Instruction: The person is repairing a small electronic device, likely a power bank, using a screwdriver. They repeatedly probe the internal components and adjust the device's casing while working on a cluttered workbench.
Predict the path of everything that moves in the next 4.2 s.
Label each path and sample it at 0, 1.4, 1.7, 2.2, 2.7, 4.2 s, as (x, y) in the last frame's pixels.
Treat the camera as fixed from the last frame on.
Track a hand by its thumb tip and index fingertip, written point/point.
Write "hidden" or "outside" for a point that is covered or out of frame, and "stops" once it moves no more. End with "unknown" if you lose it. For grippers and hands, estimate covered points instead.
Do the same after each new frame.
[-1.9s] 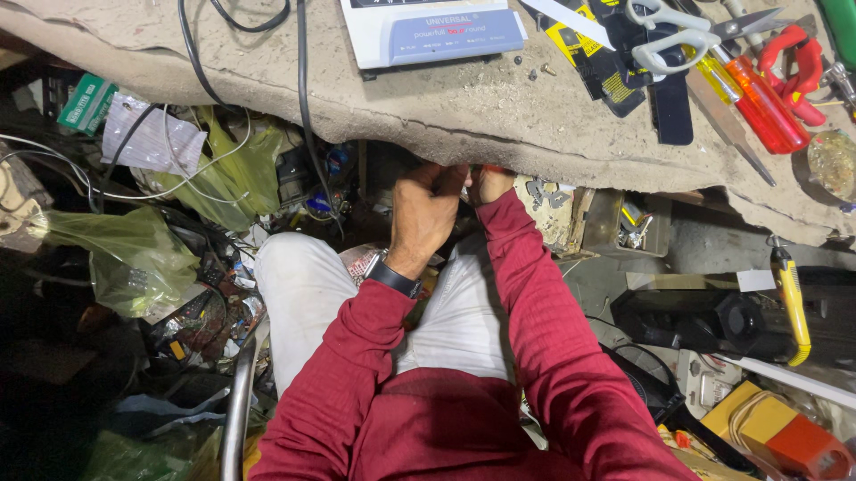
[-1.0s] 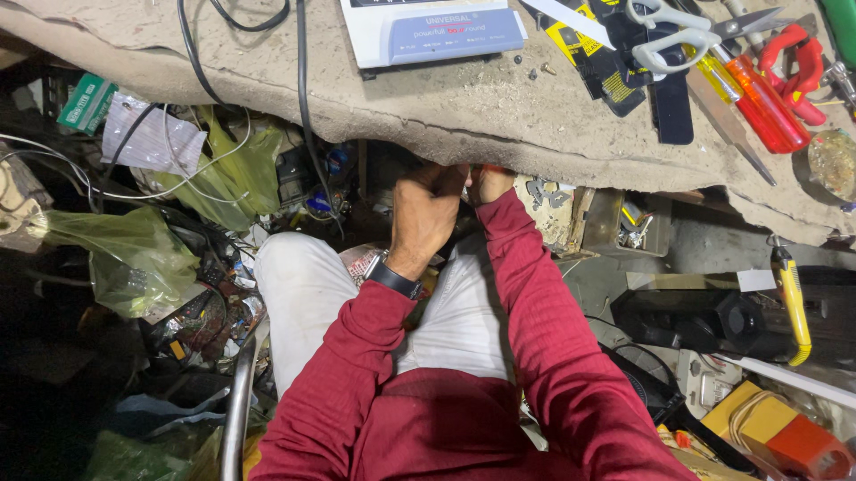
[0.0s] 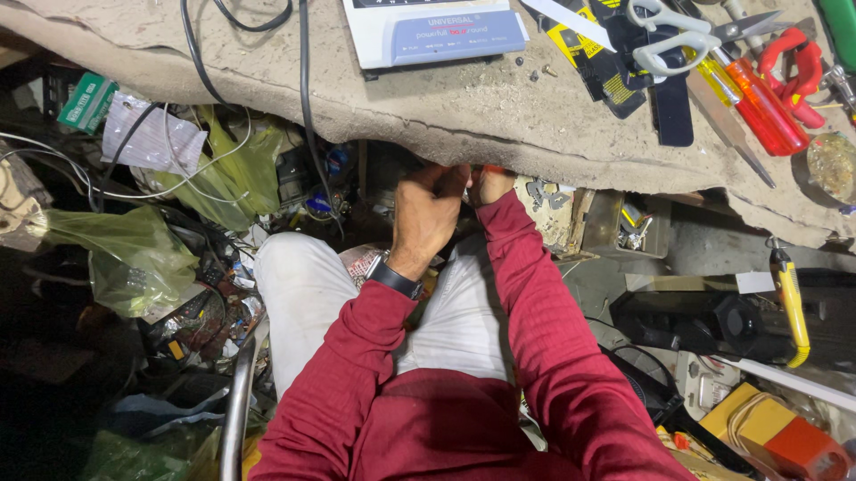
left hand: (465, 167)/(464, 173) (468, 168)/(465, 174) (467, 168)/(463, 173) (465, 169)/(464, 172) (463, 168)/(464, 175) (426, 50)/outside
right hand: (498, 144)/(471, 144) (500, 146)/(469, 152) (498, 144)/(468, 152) (498, 144)/(473, 143) (501, 143)/(469, 148) outside

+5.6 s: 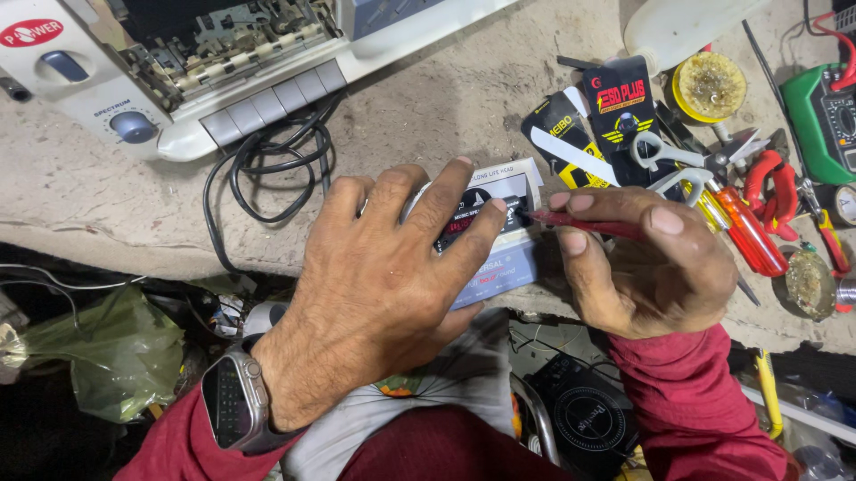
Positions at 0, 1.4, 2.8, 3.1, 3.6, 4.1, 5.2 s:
thin red pen-shaped screwdriver: (602, 227) (588, 241) (584, 237) (582, 241) (592, 238) (604, 244) (611, 231)
left hand: (470, 305)/(492, 206) (448, 290)/(468, 162) (444, 287)/(466, 160) (445, 290)/(467, 161) (442, 294)/(470, 163) (436, 291)/(476, 163) (447, 281)/(484, 157)
right hand: (572, 230)/(664, 206) (564, 235)/(622, 238) (564, 236)/(614, 231) (560, 240)/(611, 240) (553, 236)/(623, 221) (579, 238)/(663, 229) (590, 235)/(671, 217)

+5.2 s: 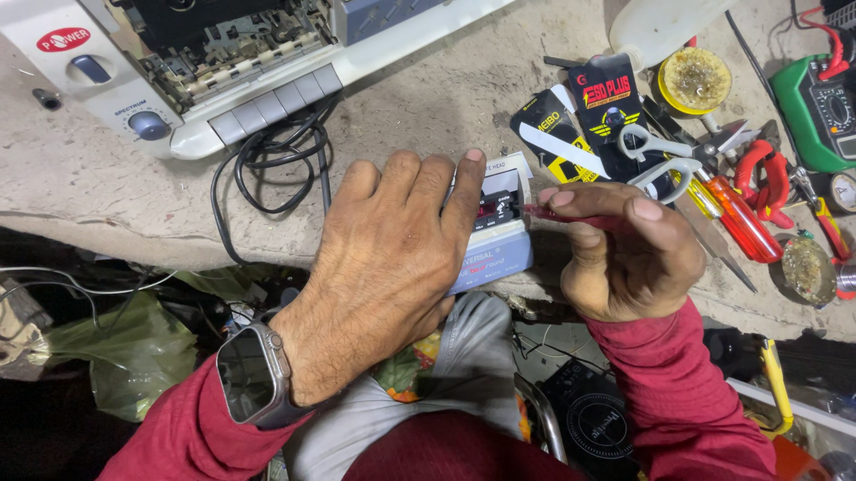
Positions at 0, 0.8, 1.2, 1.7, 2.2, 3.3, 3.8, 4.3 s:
white and blue cassette door panel with display module: (476, 228) (479, 227) (482, 225) (484, 212) (459, 185) (467, 170) (469, 175) (433, 176)
thin red pen-shaped screwdriver: (591, 220) (588, 239) (682, 218) (629, 187) (618, 205) hidden hidden hidden
left hand: (439, 275)/(469, 154) (442, 286)/(471, 151) (445, 283)/(476, 151) (467, 289)/(485, 131) (447, 262)/(457, 95) (459, 248)/(449, 72) (458, 255)/(456, 87) (442, 259)/(420, 107)
right hand: (573, 227)/(643, 203) (573, 235)/(646, 239) (695, 227)/(817, 222) (646, 206)/(667, 220) (627, 233)/(643, 239) (534, 175)/(547, 176) (549, 170)/(556, 167) (522, 167)/(525, 156)

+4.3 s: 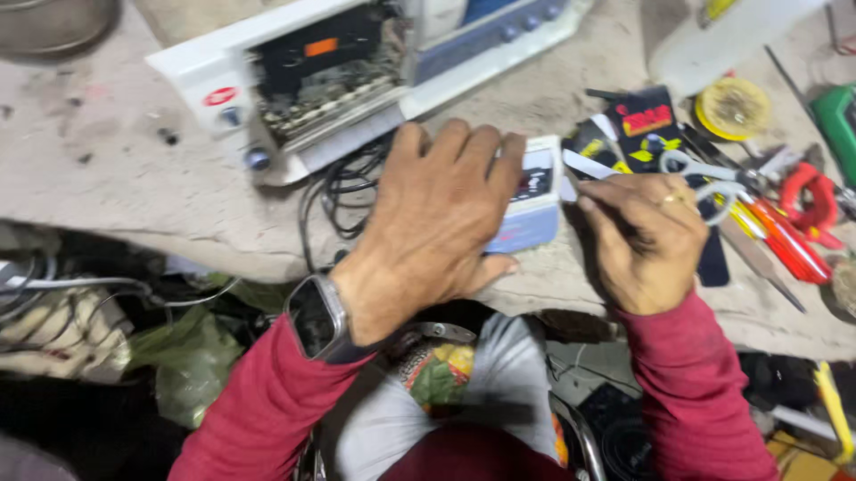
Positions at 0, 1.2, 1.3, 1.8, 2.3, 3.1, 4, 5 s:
white and blue cassette door panel with display module: (515, 198) (557, 202) (564, 215) (559, 208) (562, 210) (565, 211) (564, 212) (557, 212)
thin red pen-shaped screwdriver: hidden (695, 248) (714, 277) (714, 277) hidden hidden hidden hidden
left hand: (511, 271)/(514, 143) (562, 278)/(563, 170) (561, 278)/(555, 173) (566, 269)/(559, 158) (566, 270)/(592, 164) (557, 279)/(586, 155) (560, 275)/(591, 178) (553, 272)/(586, 168)
right hand: (590, 205)/(594, 195) (630, 259)/(636, 255) (586, 328)/(586, 328) (573, 293)/(575, 282) (717, 244)/(713, 243) (686, 247)/(693, 245) (664, 256)/(669, 252) (607, 204)/(618, 196)

